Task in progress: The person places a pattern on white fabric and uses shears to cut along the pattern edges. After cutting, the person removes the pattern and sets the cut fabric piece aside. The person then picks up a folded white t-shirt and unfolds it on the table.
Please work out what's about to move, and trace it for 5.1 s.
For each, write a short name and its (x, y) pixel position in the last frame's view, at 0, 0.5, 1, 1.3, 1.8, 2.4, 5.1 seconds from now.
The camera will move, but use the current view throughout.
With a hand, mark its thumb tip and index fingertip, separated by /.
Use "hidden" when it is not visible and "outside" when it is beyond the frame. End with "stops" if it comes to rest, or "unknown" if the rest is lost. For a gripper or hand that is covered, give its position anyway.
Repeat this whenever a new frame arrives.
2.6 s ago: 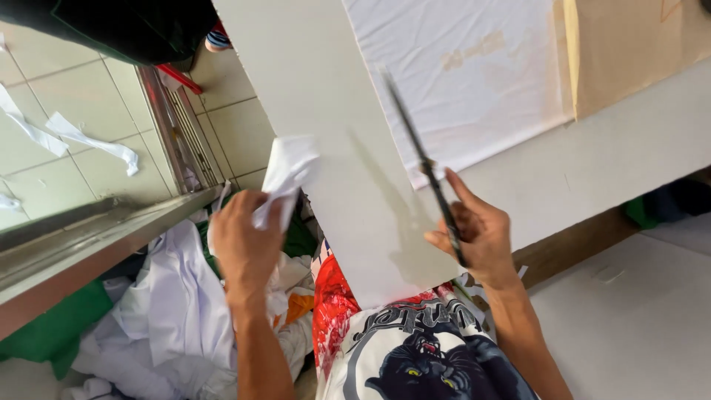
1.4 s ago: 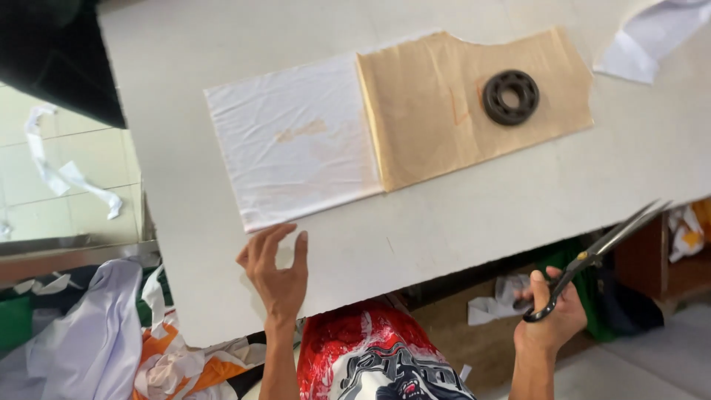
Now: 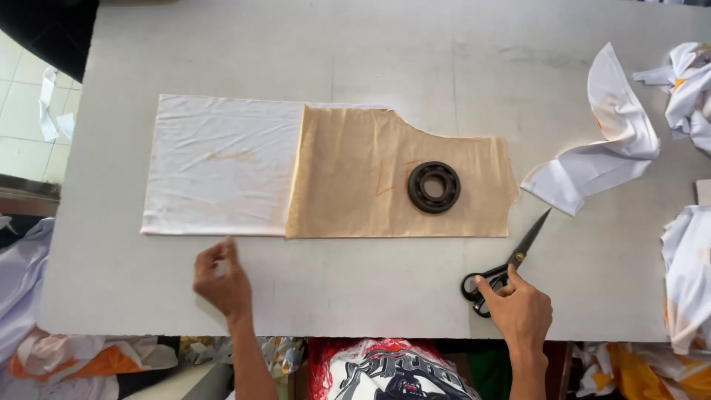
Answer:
brown paper pattern: (394, 176) (394, 176) (414, 174) (453, 106) (408, 83) (458, 99) (458, 99)
black metal bearing weight: (433, 187) (436, 183) (437, 182) (515, 138) (498, 104) (488, 94) (486, 90)
cut white fabric panel: (222, 167) (222, 167) (222, 167) (222, 167) (222, 167) (222, 167) (293, 223)
left hand: (227, 241)/(225, 247) (320, 169)/(288, 151) (357, 133)/(355, 133) (399, 11)/(397, 17) (315, 58)/(311, 49) (379, 58)/(361, 46) (117, 287)/(121, 277)
right hand: (479, 279)/(513, 268) (420, 200)/(463, 164) (416, 195)/(454, 169) (495, 149)/(534, 128) (475, 115)/(511, 98) (465, 101)/(502, 88) (458, 269)/(457, 264)

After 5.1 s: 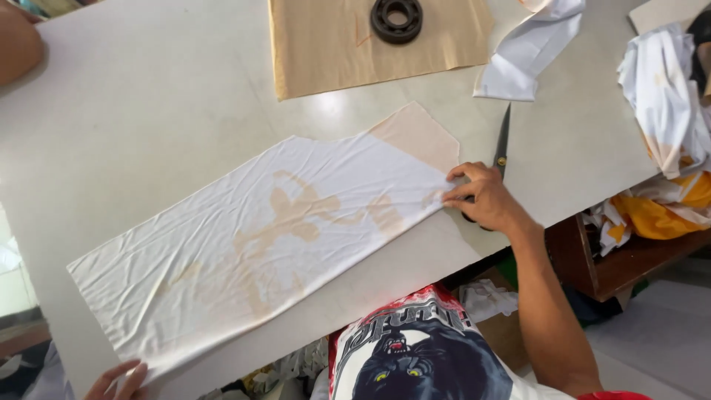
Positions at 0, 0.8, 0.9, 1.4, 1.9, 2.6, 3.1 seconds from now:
cut white fabric panel: (278, 233) (252, 254) (244, 258) (172, 253) (265, 222) (325, 257) outside
left hand: (144, 372)/(144, 360) (146, 383)/(149, 376) (135, 380)/(137, 374) (80, 304)/(70, 307) (102, 341)/(96, 347) (328, 261)/(329, 243) (523, 196)/(499, 196)
right hand: (448, 202)/(444, 197) (460, 205)/(458, 202) (461, 199)/(459, 195) (436, 143)/(428, 126) (462, 159)/(458, 153) (340, 258)/(332, 250) (496, 257)/(492, 175)

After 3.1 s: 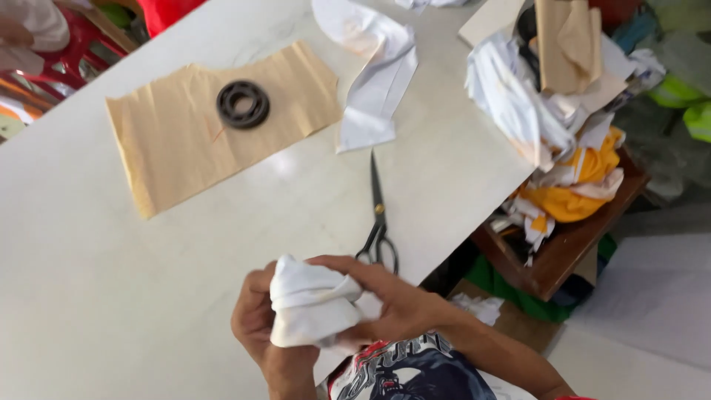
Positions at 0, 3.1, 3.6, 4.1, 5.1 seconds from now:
white and orange printed t-shirt: hidden outside outside outside (470, 82)
right hand: (337, 344)/(312, 261) (397, 102)/(382, 91) outside unknown

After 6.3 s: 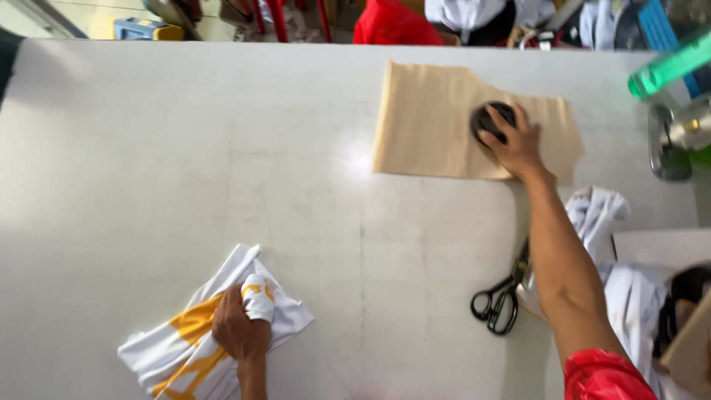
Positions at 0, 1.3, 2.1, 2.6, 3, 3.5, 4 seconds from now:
brown paper pattern: (467, 124) (338, 183) stops
black metal bearing weight: (493, 123) hidden (478, 140) stops
white and orange printed t-shirt: (217, 328) (242, 319) (121, 365) (211, 227) (157, 286) (153, 312) (209, 260)
left hand: (254, 296)/(250, 293) (64, 343)/(77, 323) (61, 353)/(29, 344) outside outside outside (87, 196)/(89, 186)
right hand: (480, 134)/(486, 110) (335, 288)/(360, 288) (189, 355)/(190, 300) unknown

